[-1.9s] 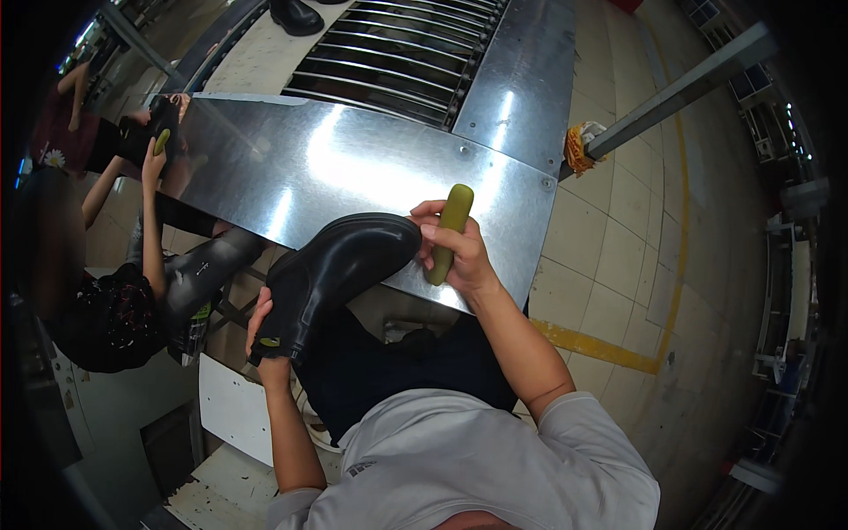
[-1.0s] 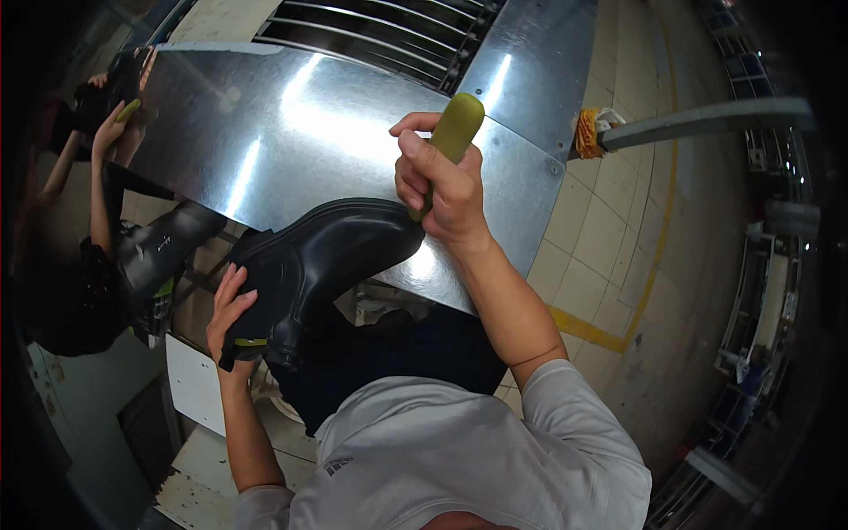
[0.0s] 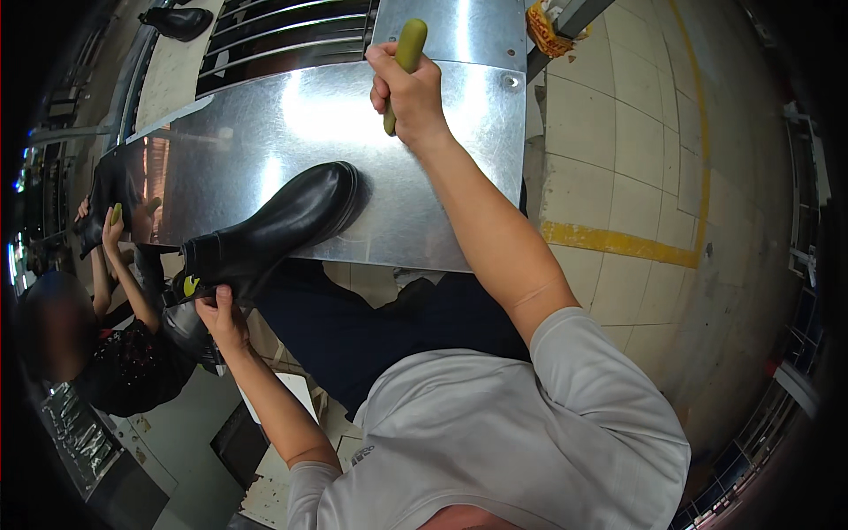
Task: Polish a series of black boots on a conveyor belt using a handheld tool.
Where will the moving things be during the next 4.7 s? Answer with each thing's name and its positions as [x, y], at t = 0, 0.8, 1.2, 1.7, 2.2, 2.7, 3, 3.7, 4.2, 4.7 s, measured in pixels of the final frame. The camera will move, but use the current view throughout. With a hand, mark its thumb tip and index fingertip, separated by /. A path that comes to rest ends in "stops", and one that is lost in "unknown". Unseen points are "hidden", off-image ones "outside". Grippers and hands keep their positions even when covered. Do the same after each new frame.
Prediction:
olive-green stick-shaped polishing tool: [403, 74] [393, 90] [388, 91] [377, 110] [384, 108] [424, 116] [398, 118] [393, 127] [273, 117] [286, 149]
black ankle boot: [269, 236] [288, 252] [284, 255] [292, 249] [299, 237] [291, 254] [219, 480] outside hidden hidden
left hand: [221, 288]/[212, 269] [258, 314]/[227, 271] [253, 319]/[224, 272] [262, 320]/[230, 268] [273, 301]/[240, 268] [308, 292]/[280, 290] [230, 487]/[221, 486] outside outside [140, 127]/[132, 135]
right hand: [375, 51]/[376, 58] [359, 75]/[364, 80] [355, 76]/[357, 83] [342, 102]/[327, 123] [344, 106]/[342, 128] [399, 91]/[393, 104] [366, 101]/[364, 108] [352, 122]/[349, 120] [246, 113]/[249, 116] [259, 161]/[267, 162]

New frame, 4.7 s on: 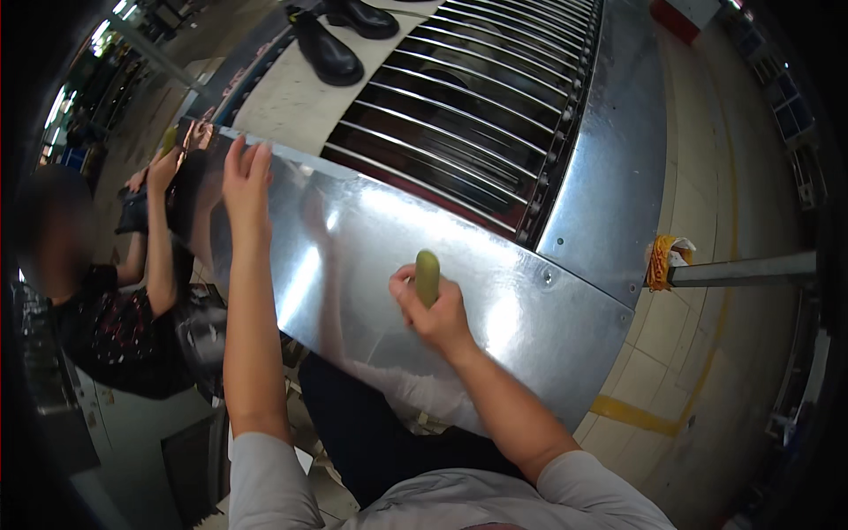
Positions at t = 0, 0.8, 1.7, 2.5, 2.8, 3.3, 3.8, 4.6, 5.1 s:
olive-green stick-shaped polishing tool: [424, 285] [395, 322] [554, 266] [499, 287] [472, 243] [514, 359] [516, 378] [550, 405] [552, 411]
black ankle boot: [325, 49] [302, 49] [347, 356] [424, 350] [417, 350] [418, 357] [419, 355] [423, 347] [421, 346]
left hand: [264, 144]/[244, 137] [327, 50]/[292, 57] [302, 365]/[341, 313] [418, 355]/[413, 321] [421, 355]/[421, 331] [415, 355]/[412, 326] [421, 356]/[419, 331] [404, 331]/[402, 308] [392, 315]/[394, 293]
right hand: [396, 284]/[397, 282] [380, 328]/[386, 299] [547, 245]/[555, 205] [484, 252]/[471, 259] [447, 212]/[445, 220] [523, 332]/[495, 346] [535, 355]/[503, 371] [568, 380]/[536, 391] [547, 389]/[534, 385]

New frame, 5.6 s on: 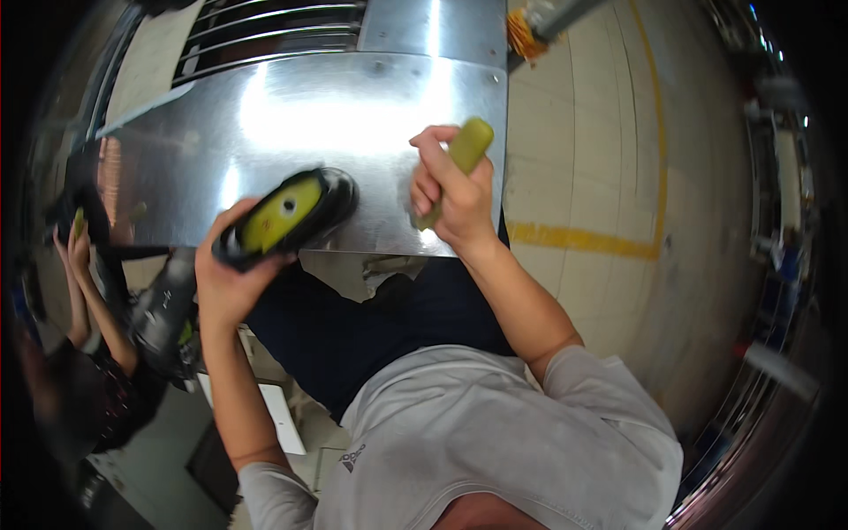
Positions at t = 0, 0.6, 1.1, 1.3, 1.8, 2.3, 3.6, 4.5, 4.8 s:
olive-green stick-shaped polishing tool: [452, 172] [388, 155] [376, 149] [383, 154] [394, 158] [412, 164] [221, 198] [353, 77] [423, 96]
black ankle boot: [288, 216] [264, 243] [261, 248] [279, 265] [289, 279] [306, 286] [320, 262] [352, 211] [399, 193]
left hand: [280, 251]/[246, 197] [262, 282]/[214, 240] [268, 284]/[215, 242] [291, 303]/[237, 260] [291, 314]/[256, 292] [289, 313]/[278, 295] [367, 284]/[365, 273] [420, 251]/[428, 238] [405, 249]/[401, 178]
right hand: [425, 142]/[414, 142] [383, 106]/[368, 135] [361, 103]/[356, 134] [370, 108]/[361, 140] [380, 117]/[368, 147] [417, 117]/[397, 146] [203, 222]/[223, 217] [307, 84]/[327, 80] [391, 93]/[409, 93]

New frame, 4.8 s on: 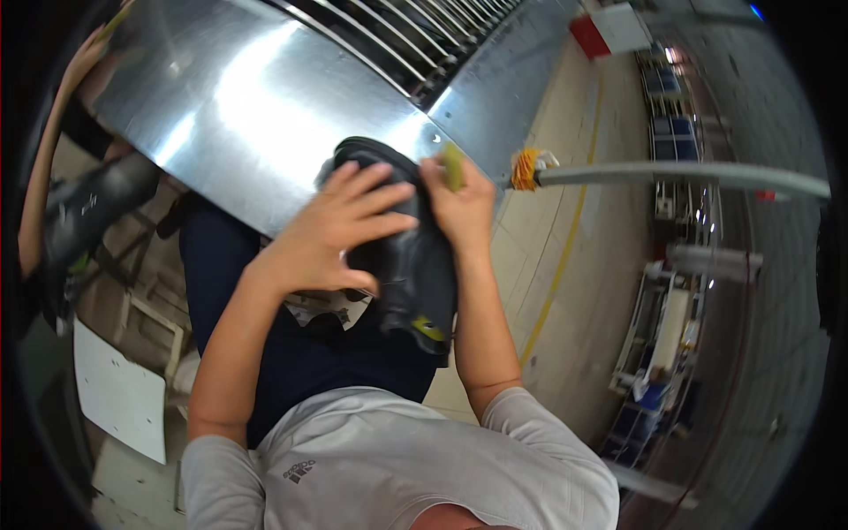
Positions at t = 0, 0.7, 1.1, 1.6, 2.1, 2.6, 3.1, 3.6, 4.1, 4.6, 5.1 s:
olive-green stick-shaped polishing tool: [453, 175] [486, 169] [433, 115] [493, 123] [415, 250] [360, 246] [437, 206] [402, 171] [419, 182] [417, 172] [416, 166]
black ankle boot: [401, 238] [405, 249] [411, 248] [418, 246] [356, 218] [306, 197] [234, 168] [244, 155] [253, 176] [252, 157] [253, 144]
left hand: [377, 287]/[413, 227] [349, 119]/[371, 146] [362, 124]/[385, 149] [350, 127]/[390, 153] [381, 60]/[356, 73] [320, 324]/[269, 253] [142, 216]/[136, 226] [326, 193]/[342, 113] [345, 204]/[355, 143] [359, 205]/[356, 155] [357, 202]/[354, 150]
right hand: [435, 158]/[442, 165] [475, 130]/[466, 137] [404, 86]/[409, 97] [499, 83]/[482, 94] [390, 236]/[406, 211] [354, 225]/[355, 202] [441, 176]/[430, 168] [414, 139]/[407, 139] [430, 150]/[421, 153] [422, 136]/[412, 140] [420, 131]/[410, 134]

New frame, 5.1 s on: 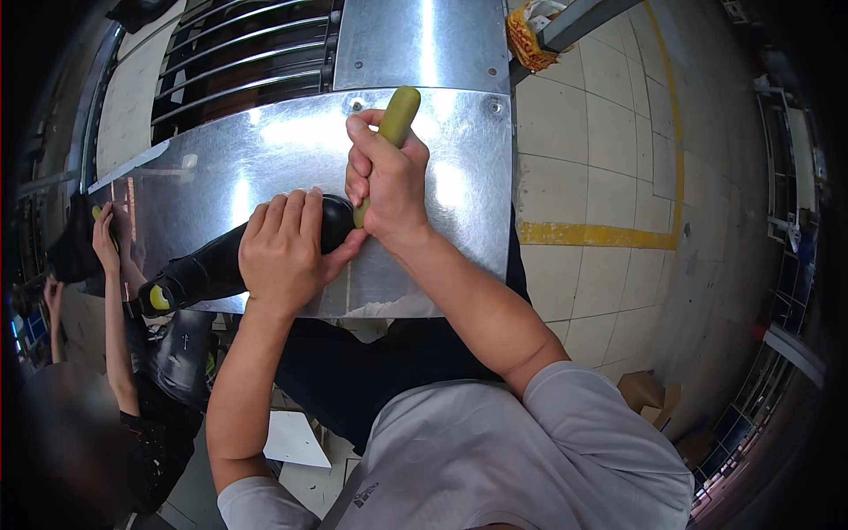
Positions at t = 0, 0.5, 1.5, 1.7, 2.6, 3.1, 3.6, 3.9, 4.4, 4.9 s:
olive-green stick-shaped polishing tool: [386, 154] [369, 144] [387, 102] [362, 101] [363, 70] [410, 46] [384, 67] [391, 62] [389, 68] [384, 74]
black ankle boot: [241, 258] [243, 260] [260, 236] [270, 262] outside outside hidden hidden hidden hidden
left hand: [357, 231]/[314, 192] [355, 222]/[313, 195] [210, 267]/[145, 295] [263, 278]/[222, 259] outside outside outside [343, 411]/[320, 411] [346, 378]/[344, 365] [344, 378]/[345, 366]
right hand: [354, 122]/[355, 125] [334, 121]/[334, 121] [348, 89]/[347, 85] [344, 92]/[346, 84] [335, 62]/[338, 63] [380, 38]/[373, 46] [360, 56]/[359, 57] [366, 50]/[364, 56] [363, 56]/[364, 54] [354, 61]/[357, 65]

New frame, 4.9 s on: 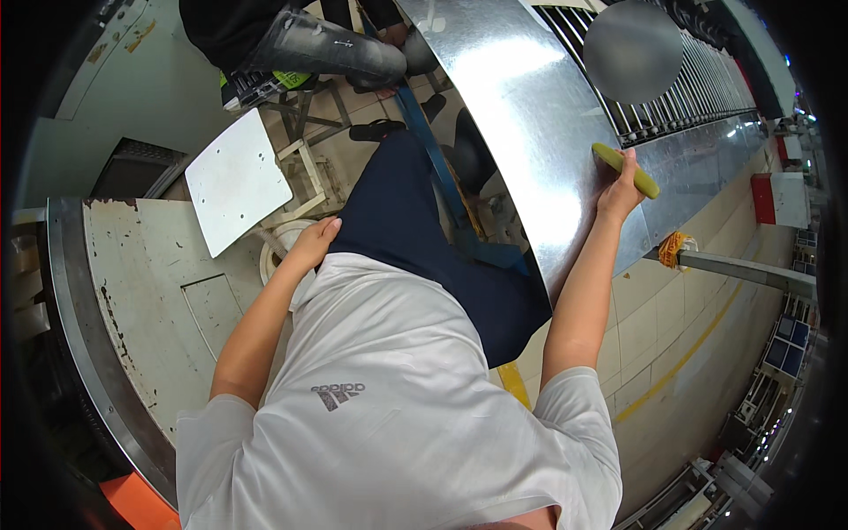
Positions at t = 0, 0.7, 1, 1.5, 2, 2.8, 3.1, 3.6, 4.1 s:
olive-green stick-shaped polishing tool: [625, 171] [618, 166] [620, 172] [622, 174] [628, 172] [628, 177] [629, 181] [628, 179] [642, 180]
left hand: [338, 220]/[339, 219] [311, 206]/[316, 221] [297, 214]/[301, 225] [317, 188]/[321, 203] [360, 180]/[332, 152] [392, 178]/[358, 140] [401, 118]/[389, 95] [396, 101]/[393, 95] [411, 103]/[400, 93]
right hand: [630, 152]/[624, 153] [622, 148]/[621, 150] [626, 153]/[623, 154] [625, 157]/[623, 155] [632, 154]/[628, 155] [632, 160]/[629, 160] [634, 164]/[630, 165] [636, 162]/[631, 162] [649, 164]/[640, 164]

